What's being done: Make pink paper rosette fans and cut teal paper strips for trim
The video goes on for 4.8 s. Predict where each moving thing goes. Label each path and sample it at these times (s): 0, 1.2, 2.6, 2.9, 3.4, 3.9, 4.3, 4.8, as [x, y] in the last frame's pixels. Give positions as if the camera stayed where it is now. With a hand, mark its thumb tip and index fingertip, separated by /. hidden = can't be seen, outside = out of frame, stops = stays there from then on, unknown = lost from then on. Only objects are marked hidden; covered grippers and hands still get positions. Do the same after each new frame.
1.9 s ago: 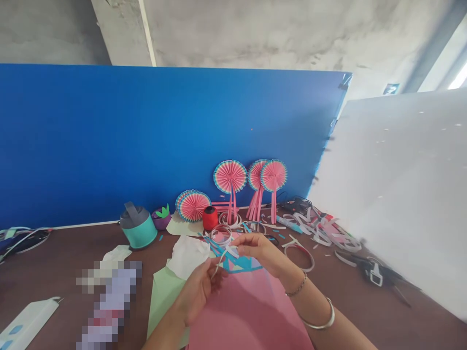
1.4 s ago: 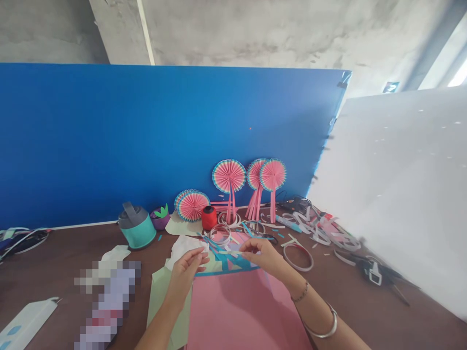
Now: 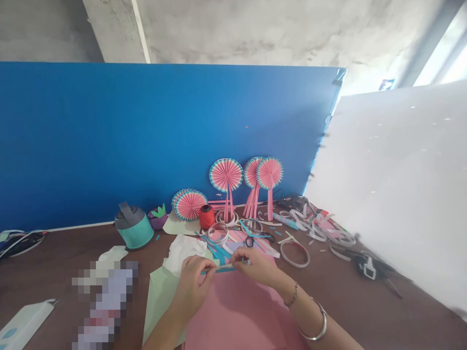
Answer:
thin pale green paper strip: [223, 265] [214, 272] [216, 274] [216, 275] [216, 274] [217, 274] [221, 273] [226, 268]
left hand: [214, 268]/[216, 274] [191, 272]/[188, 279] [188, 276]/[186, 281] [187, 276]/[186, 281] [187, 276]/[188, 281] [188, 275]/[185, 274] [180, 275]/[185, 273] [202, 267]/[212, 264]
right hand: [235, 266]/[230, 268] [243, 270]/[240, 274] [245, 269]/[244, 274] [246, 271]/[244, 274] [248, 272]/[243, 276] [244, 270]/[248, 267] [255, 269]/[248, 264] [254, 265]/[245, 260]

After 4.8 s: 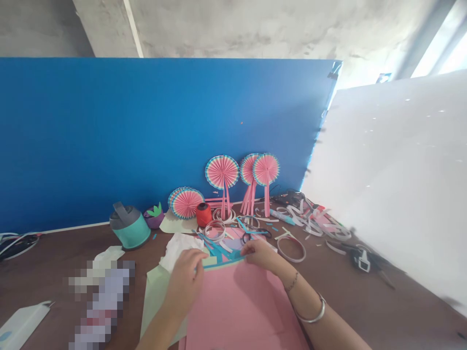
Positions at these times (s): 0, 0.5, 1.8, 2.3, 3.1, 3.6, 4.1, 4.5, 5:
thin pale green paper strip: [223, 265] [229, 267] [231, 271] [236, 271] stops
left hand: [198, 264]/[208, 261] [223, 288]/[233, 287] [227, 292]/[233, 292] [228, 289]/[238, 280] [229, 289]/[239, 284] [229, 289]/[239, 284] [228, 290]/[239, 284] [229, 289]/[239, 284] [228, 289]/[239, 280]
right hand: [250, 261]/[241, 256] [255, 238]/[251, 242] [243, 258]/[246, 264] [250, 266]/[249, 273] stops

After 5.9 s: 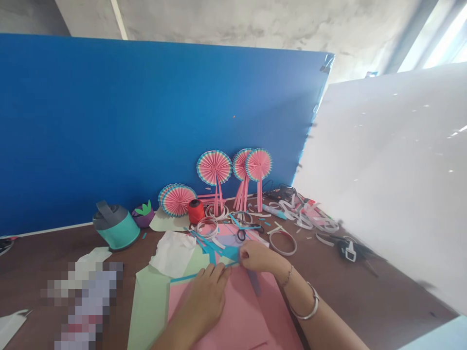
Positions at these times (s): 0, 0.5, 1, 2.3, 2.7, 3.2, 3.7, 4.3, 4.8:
pink paper sheet with teal edge: [222, 309] [222, 310] [222, 309] [215, 313] [216, 312] [215, 312] [228, 300] [216, 286] [225, 298]
thin pale green paper strip: [230, 268] [230, 267] [230, 265] [218, 266] [209, 267] [211, 263] [213, 259] [211, 251] [207, 279]
left hand: [218, 289]/[232, 269] [218, 289]/[231, 270] [216, 291]/[230, 269] [210, 269]/[214, 277] [207, 266]/[210, 273] [214, 269]/[216, 275] [200, 262]/[205, 266] [186, 249]/[184, 248] [198, 263]/[203, 254]
right hand: [249, 261]/[246, 265] [251, 261]/[251, 265] [245, 262]/[250, 264] [232, 255]/[228, 260] [240, 240]/[238, 244] [215, 267]/[218, 272] [235, 244]/[237, 252] [238, 237]/[248, 246] [235, 246]/[243, 254]

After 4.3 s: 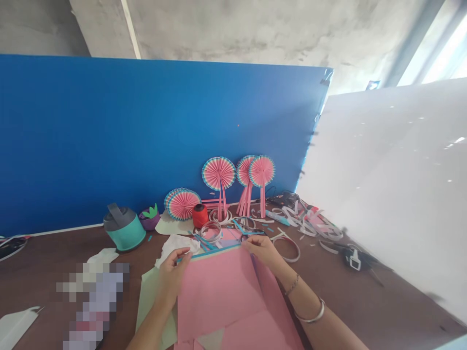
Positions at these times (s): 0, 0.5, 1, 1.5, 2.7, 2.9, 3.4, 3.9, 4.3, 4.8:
pink paper sheet with teal edge: [220, 290] [231, 302] [220, 277] [230, 294] [224, 293] stops
thin pale green paper strip: [215, 255] [211, 282] [193, 282] [209, 322] [235, 322] stops
white tape roll: [286, 250] [286, 250] [286, 250] [286, 250] [286, 242] [262, 227] [217, 247] [215, 251] [218, 247] [231, 241]
strip of white tape: hidden hidden hidden hidden hidden hidden hidden hidden [204, 259] [212, 251]
left hand: [191, 252]/[189, 251] [203, 266]/[208, 258] [199, 256]/[197, 260] [202, 261]/[203, 256] [189, 266]/[190, 254] [187, 261]/[187, 246] [202, 268]/[203, 245] [203, 265]/[206, 250] [195, 260]/[197, 263] [186, 252]/[185, 257]
right hand: [242, 241]/[251, 251] [239, 249]/[247, 258] [247, 232]/[236, 244] [241, 265]/[223, 263] [282, 242]/[278, 240] [260, 227]/[259, 231] [226, 261]/[222, 268] [226, 265]/[218, 271] [224, 262]/[220, 267] [240, 246]/[239, 255]

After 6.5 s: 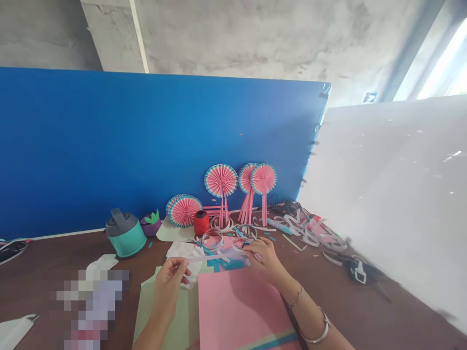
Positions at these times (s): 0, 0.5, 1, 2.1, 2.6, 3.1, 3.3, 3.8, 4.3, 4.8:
white tape roll: [241, 247] [241, 247] [245, 246] [245, 242] [249, 235] [278, 238] [290, 239] [290, 243] stops
strip of white tape: [214, 258] [214, 257] [215, 255] [214, 255] [207, 253] [182, 262] [201, 256] [217, 254] [230, 254] [229, 271]
left hand: [189, 259]/[186, 265] [187, 259]/[184, 265] [188, 261]/[185, 264] [183, 262]/[180, 264] [189, 277]/[190, 280] [169, 264]/[165, 265] [185, 257]/[182, 260] [203, 253]/[199, 258] [210, 252]/[205, 257] [206, 273]/[201, 279]
right hand: [249, 252]/[241, 254] [250, 252]/[242, 253] [252, 248]/[247, 252] [252, 248]/[249, 253] [257, 241]/[254, 244] unknown

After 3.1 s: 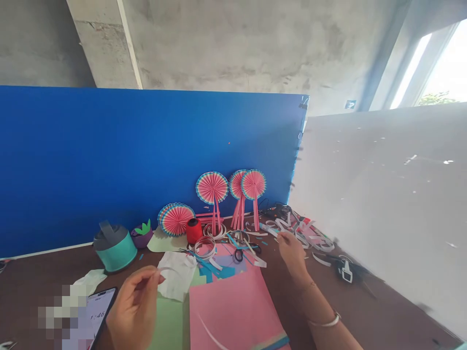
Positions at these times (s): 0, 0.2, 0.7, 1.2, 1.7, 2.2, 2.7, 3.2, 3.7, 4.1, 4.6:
white tape roll: [270, 241] [281, 242] [281, 246] stops
strip of white tape: [171, 270] [191, 264] [206, 260] [220, 260] [221, 278] [220, 282] stops
left hand: [158, 273]/[154, 275] [174, 266]/[171, 269] [192, 260]/[189, 266] [198, 258]/[194, 265] [197, 281]/[193, 287] [193, 292]/[192, 295] [194, 291]/[191, 296] [191, 296]/[190, 301] [190, 298]/[190, 299] stops

